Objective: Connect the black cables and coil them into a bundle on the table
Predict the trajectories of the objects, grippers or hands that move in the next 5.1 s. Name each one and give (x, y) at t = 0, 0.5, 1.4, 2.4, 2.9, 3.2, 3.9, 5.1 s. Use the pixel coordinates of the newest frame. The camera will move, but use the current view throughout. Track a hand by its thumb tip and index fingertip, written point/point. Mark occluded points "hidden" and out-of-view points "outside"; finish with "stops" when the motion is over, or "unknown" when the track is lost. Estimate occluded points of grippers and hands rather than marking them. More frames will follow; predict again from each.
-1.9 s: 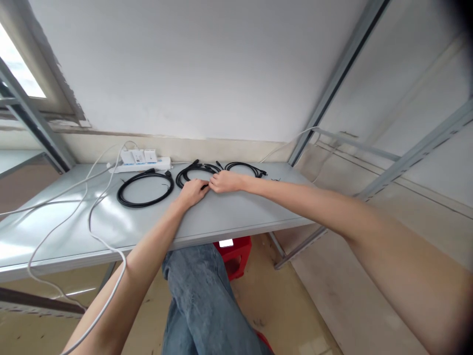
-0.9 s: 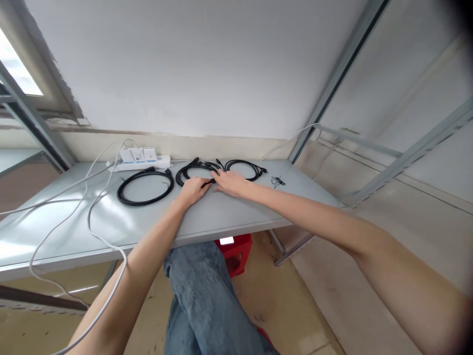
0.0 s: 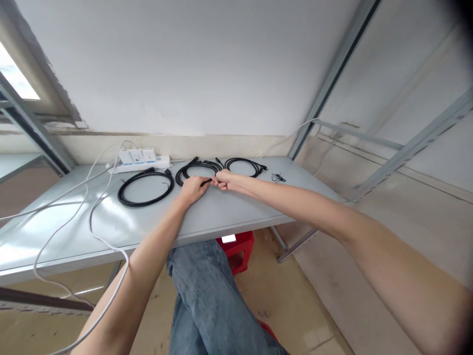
coiled black cable: (197, 175) (201, 172) (209, 168) (205, 179) (212, 171) (208, 170) (199, 174) (200, 175)
right hand: (213, 181)/(210, 181) (217, 166)/(218, 166) (223, 159)/(223, 168) (224, 158)/(229, 176) (238, 158)/(237, 176) (232, 157)/(228, 172) (282, 181)/(277, 173) (283, 182)/(280, 181)

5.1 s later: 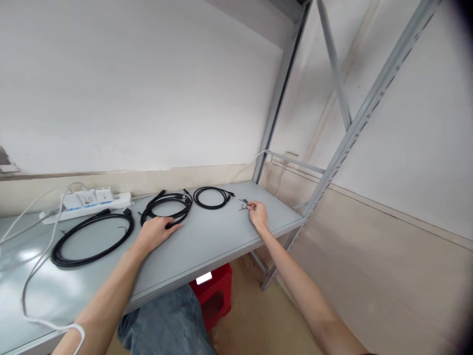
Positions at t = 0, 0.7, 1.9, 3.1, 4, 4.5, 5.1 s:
black twist tie: (246, 202) (241, 201) (176, 205) (170, 214) stops
left hand: (181, 224)/(171, 231) (180, 223)/(172, 230) (174, 216)/(169, 223) (166, 216)/(166, 220) (170, 220)/(168, 220) (166, 219)/(167, 220) (170, 217)/(169, 221)
right hand: (249, 206)/(246, 205) (244, 201)/(242, 203) (177, 206)/(178, 208) (180, 215)/(170, 214) (170, 218)/(167, 222) (169, 216)/(165, 218) (168, 214)/(168, 218)

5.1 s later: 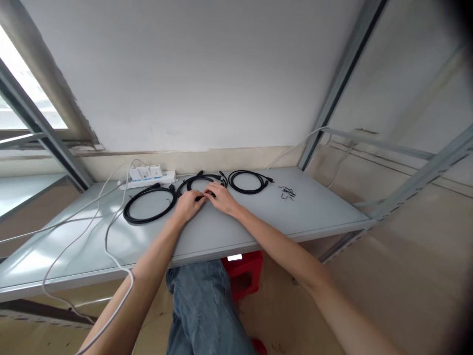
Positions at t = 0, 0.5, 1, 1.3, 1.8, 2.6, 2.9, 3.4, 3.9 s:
right hand: (204, 194)/(204, 197) (209, 194)/(203, 194) (203, 196)/(202, 197) (203, 196)/(206, 197) (212, 194)/(215, 201) (210, 195)/(209, 196) (210, 198)/(209, 195) (205, 195)/(208, 203) (207, 195)/(209, 201)

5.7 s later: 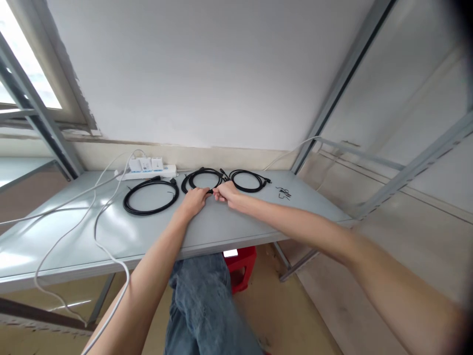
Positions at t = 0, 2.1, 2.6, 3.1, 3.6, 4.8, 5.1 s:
coiled black cable: (202, 182) (150, 193) (156, 196) stops
thin coiled black cable: (206, 178) (209, 181) (212, 182) (212, 187) (214, 188) (214, 184) (214, 184)
left hand: (209, 194)/(208, 195) (137, 194)/(130, 193) (162, 190)/(150, 169) (216, 199)/(214, 199) (225, 199)/(214, 203) (227, 195)/(216, 202) (226, 195)/(216, 202)
right hand: (215, 192)/(215, 192) (221, 189)/(215, 180) (225, 190)/(218, 191) (234, 198)/(223, 190) unknown

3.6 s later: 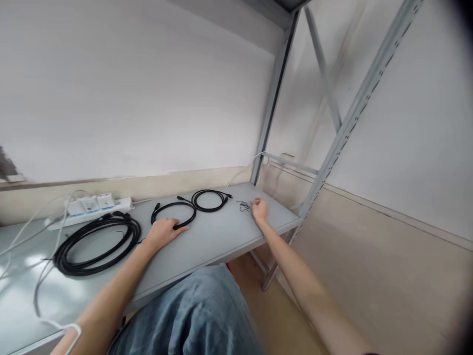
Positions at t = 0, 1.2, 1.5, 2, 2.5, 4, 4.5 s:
thin coiled black cable: (174, 215) (174, 210) (173, 211) (173, 210) (175, 211) (166, 209) (164, 208)
black twist tie: hidden (241, 197) (241, 197) (237, 191) (197, 194) (185, 199) (186, 201)
left hand: (186, 224)/(176, 230) (187, 220)/(179, 228) (187, 220)/(179, 228) (187, 220)/(179, 227) (187, 221)/(179, 226) (169, 222)/(171, 220) (169, 221)/(174, 219)

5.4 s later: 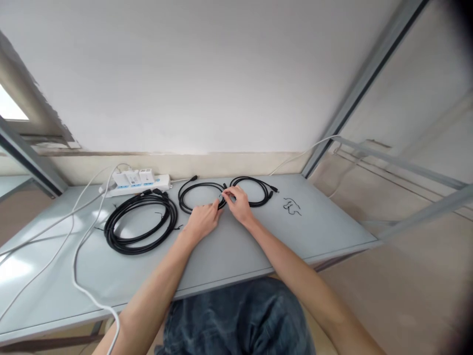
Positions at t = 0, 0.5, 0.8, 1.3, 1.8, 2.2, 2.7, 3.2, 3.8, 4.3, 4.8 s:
thin coiled black cable: (202, 198) (211, 196) (210, 196) (207, 197) (206, 196) (191, 174) (211, 195) (216, 203) (216, 207) (228, 189) (207, 174)
black twist tie: (222, 194) (237, 188) (230, 191) (223, 195) (241, 188) (228, 194) (232, 193) (233, 194) (231, 194) (247, 192) (234, 194)
left hand: (219, 210)/(216, 208) (222, 212)/(218, 215) (224, 211)/(216, 217) (217, 211)/(218, 216) (220, 210)/(215, 214) (166, 170)/(166, 188) (198, 184)/(194, 197) (198, 188)/(198, 190) (199, 189)/(200, 189) (222, 199)/(221, 208) (210, 190)/(198, 198)
right hand: (223, 193)/(223, 197) (238, 187)/(234, 190) (232, 190)/(229, 194) (225, 194)/(222, 199) (245, 184)/(240, 188) (230, 188)/(228, 194) (231, 187)/(231, 193) (232, 190)/(232, 193) (231, 193)/(231, 196) (245, 188)/(246, 190) (237, 189)/(237, 192)

